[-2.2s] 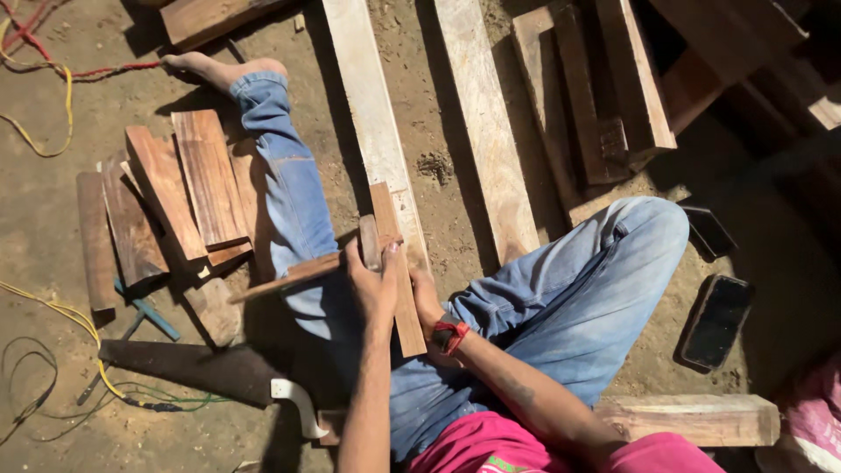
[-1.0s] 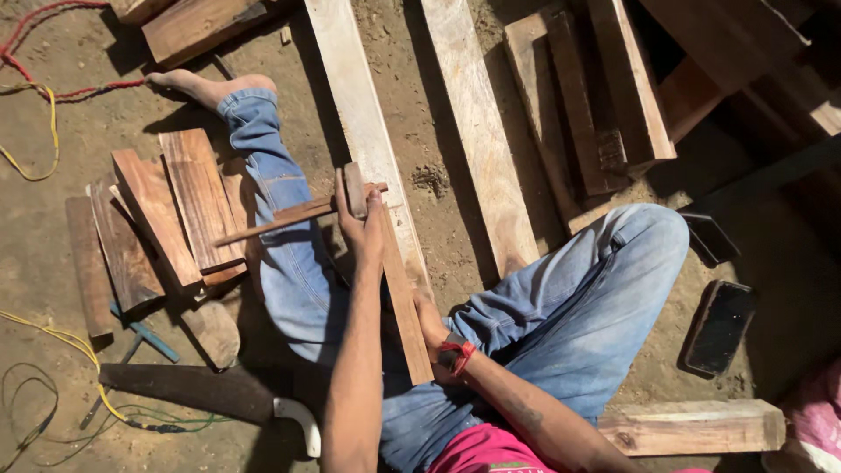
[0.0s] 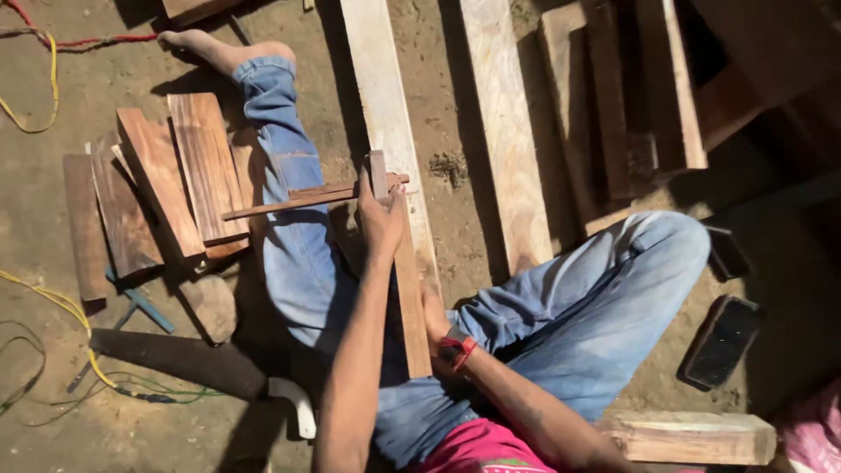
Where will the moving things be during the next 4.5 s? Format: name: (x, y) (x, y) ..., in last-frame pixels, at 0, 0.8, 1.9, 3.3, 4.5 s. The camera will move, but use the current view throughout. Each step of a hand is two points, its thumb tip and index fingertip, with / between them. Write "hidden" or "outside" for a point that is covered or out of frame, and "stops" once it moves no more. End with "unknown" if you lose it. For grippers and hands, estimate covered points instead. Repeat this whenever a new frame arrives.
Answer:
wooden marking gauge: (352, 191) (309, 259) (352, 309) (358, 332) (362, 380)
reddish streaked wooden block: (410, 289) (380, 233) (391, 231) stops
left hand: (399, 189)/(370, 164) (339, 268)/(309, 240) (408, 285)/(371, 261) (411, 316)/(377, 285) (413, 370)/(380, 340)
right hand: (417, 281)/(394, 289) (406, 164)/(392, 167) (399, 266)/(387, 270) (385, 279)/(385, 278) (402, 251)/(387, 264)

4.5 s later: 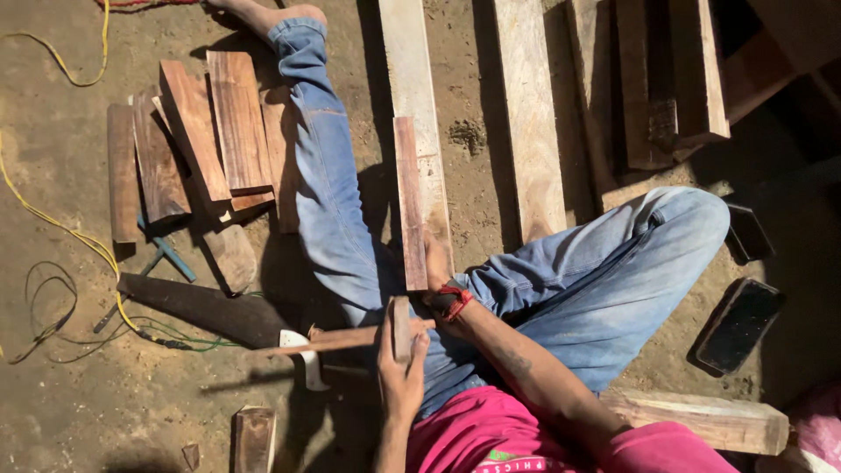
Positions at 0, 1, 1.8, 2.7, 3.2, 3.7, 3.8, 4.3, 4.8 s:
wooden marking gauge: (372, 336) (373, 247) (373, 177) (376, 228) (379, 216) (382, 246) (378, 208) (375, 163) (377, 182)
reddish streaked wooden block: (410, 204) (424, 252) (424, 264) (427, 257) (430, 260) (431, 261) (432, 264) (427, 253) (429, 264)
left hand: (422, 331)/(392, 301) (428, 247)/(397, 228) (424, 169)/(401, 155) (426, 218)/(396, 187) (427, 208)/(401, 178) (434, 230)/(402, 199) (430, 196)/(404, 173) (425, 164)/(396, 135) (425, 186)/(395, 153)
right hand: (418, 224)/(403, 235) (428, 280)/(430, 247) (422, 280)/(428, 248) (425, 278)/(428, 244) (427, 282)/(424, 254) (433, 286)/(424, 263) (432, 285)/(426, 268) (426, 279)/(421, 262) (426, 289)/(422, 259)

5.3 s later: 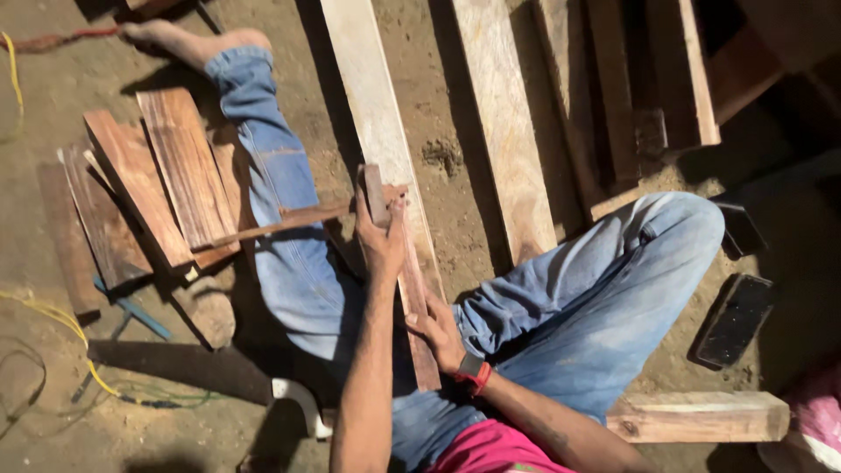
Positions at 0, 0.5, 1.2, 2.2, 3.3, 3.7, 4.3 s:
wooden marking gauge: (346, 208) (356, 252) (347, 288) (164, 275) (284, 267) (273, 274) (373, 277)
reddish streaked wooden block: (414, 292) (413, 289) (416, 263) (152, 190) (200, 181) stops
wide orange-brown wooden block: (685, 63) (685, 63) (685, 63) (685, 63) (519, 200) (418, 253) (441, 289)
left hand: (400, 202)/(362, 175) (408, 243)/(370, 217) (413, 281)/(367, 259) (234, 235)/(158, 235) (324, 252)/(285, 236) (329, 257)/(279, 245) (377, 320)/(386, 294)
right hand: (414, 320)/(407, 285) (416, 315)/(406, 282) (424, 293)/(410, 277) (551, 180)/(571, 152) (536, 226)/(526, 208) (445, 265)/(438, 229) (444, 233)/(452, 238)

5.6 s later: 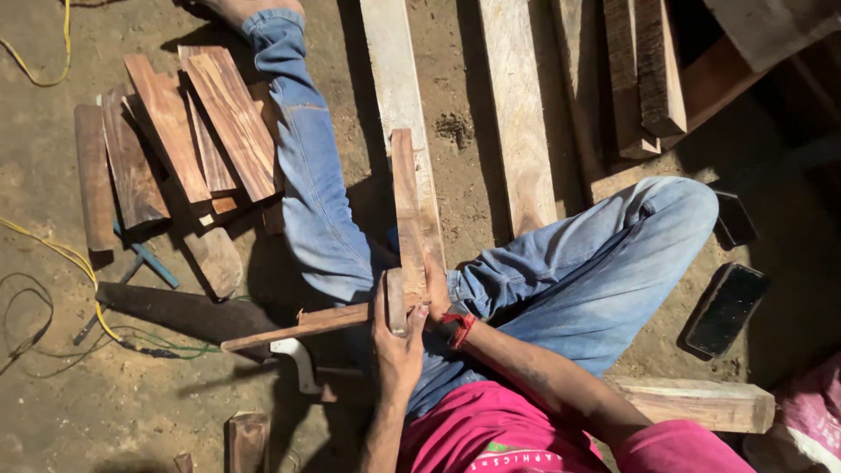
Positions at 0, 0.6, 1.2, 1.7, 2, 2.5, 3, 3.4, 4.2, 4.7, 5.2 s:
wooden marking gauge: (367, 313) (363, 313) (351, 229) (357, 223) (363, 288) (361, 221) (347, 264) (366, 247) (360, 235) (364, 248) (351, 170)
wide orange-brown wooden block: (409, 217) (404, 211) (402, 207) (404, 207) (407, 206) (406, 192) (407, 233) (414, 236) (413, 258) (412, 254) (413, 249)
left hand: (422, 307)/(386, 278) (418, 297)/(387, 267) (406, 222)/(377, 198) (410, 215)/(373, 181) (416, 275)/(381, 243) (414, 225)/(380, 192) (400, 256)/(375, 236) (416, 243)/(389, 221) (411, 211)/(385, 190) (413, 229)/(381, 202) (406, 152)/(378, 143)
right hand: (425, 247)/(404, 258) (417, 238)/(399, 244) (418, 229)/(395, 226) (420, 228)/(395, 230) (410, 244)/(396, 243) (422, 214)/(397, 221) (429, 250)/(397, 255) (423, 253)/(401, 253) (427, 268)/(401, 274) (429, 266)/(401, 266) (429, 257)/(400, 263)

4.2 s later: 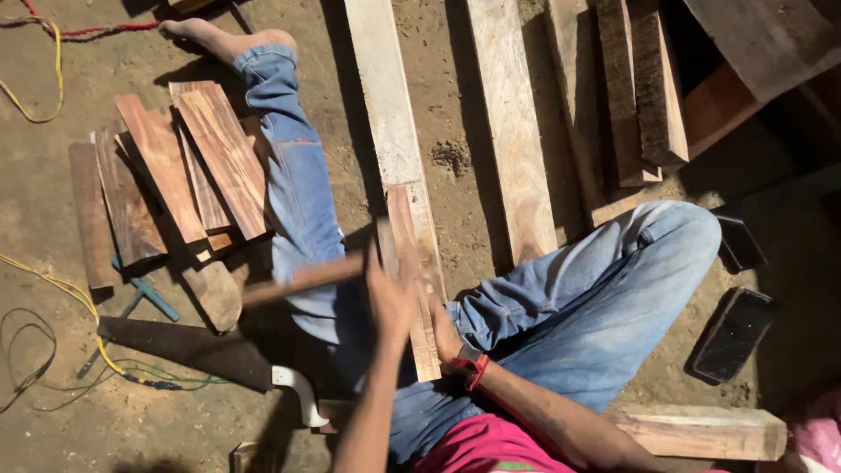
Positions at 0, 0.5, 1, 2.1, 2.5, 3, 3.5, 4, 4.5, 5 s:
wooden marking gauge: (359, 267) (363, 280) (348, 199) (347, 189) (267, 181) (314, 274) (354, 326) (362, 309) (366, 331) (357, 258)
wide orange-brown wooden block: (414, 282) (413, 278) (414, 271) (413, 276) (386, 250) (376, 253) (408, 241) (409, 247) (412, 245) (410, 236)
left hand: (410, 241)/(383, 220) (412, 260)/(379, 232) (403, 179)/(375, 169) (401, 178)/(364, 153) (255, 194)/(284, 162) (346, 288)/(339, 269) (408, 325)/(381, 302) (416, 301)/(383, 273) (421, 311)/(390, 281) (416, 252)/(381, 226)
right hand: (429, 290)/(403, 296) (430, 288)/(402, 288) (430, 279)/(402, 285) (426, 280)/(399, 293) (426, 246)/(424, 251) (389, 185)/(386, 167) (426, 267)/(397, 276) (427, 269)/(397, 278) (421, 269)/(397, 275) (422, 263)/(394, 264)

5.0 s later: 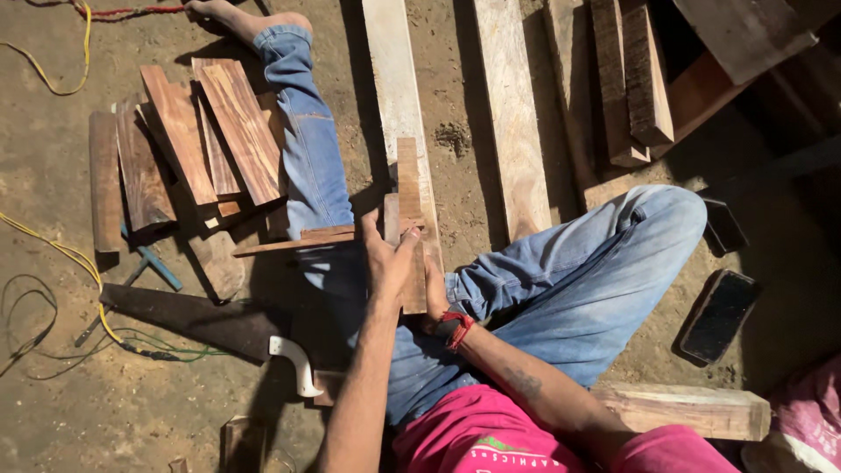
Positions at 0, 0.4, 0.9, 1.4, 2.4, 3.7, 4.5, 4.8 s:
wooden marking gauge: (360, 234) (362, 232) (365, 239) (361, 309) (362, 258) (354, 167) (363, 224) (360, 175)
wide orange-brown wooden block: (411, 221) (409, 225) (411, 230) (410, 222) (411, 267) (413, 259) (415, 262) (417, 267)
left hand: (417, 231)/(385, 205) (416, 232)/(383, 199) (417, 248)/(384, 216) (413, 303)/(382, 272) (412, 237)/(380, 212) (409, 154)/(377, 125) (411, 223)/(383, 198) (411, 167)/(384, 146)
right hand: (422, 247)/(394, 247) (421, 249)/(394, 251) (422, 256)/(396, 257) (425, 246)/(399, 250) (424, 284)/(401, 293) (426, 269)/(404, 284) (422, 275)/(403, 289) (421, 285)/(408, 298)

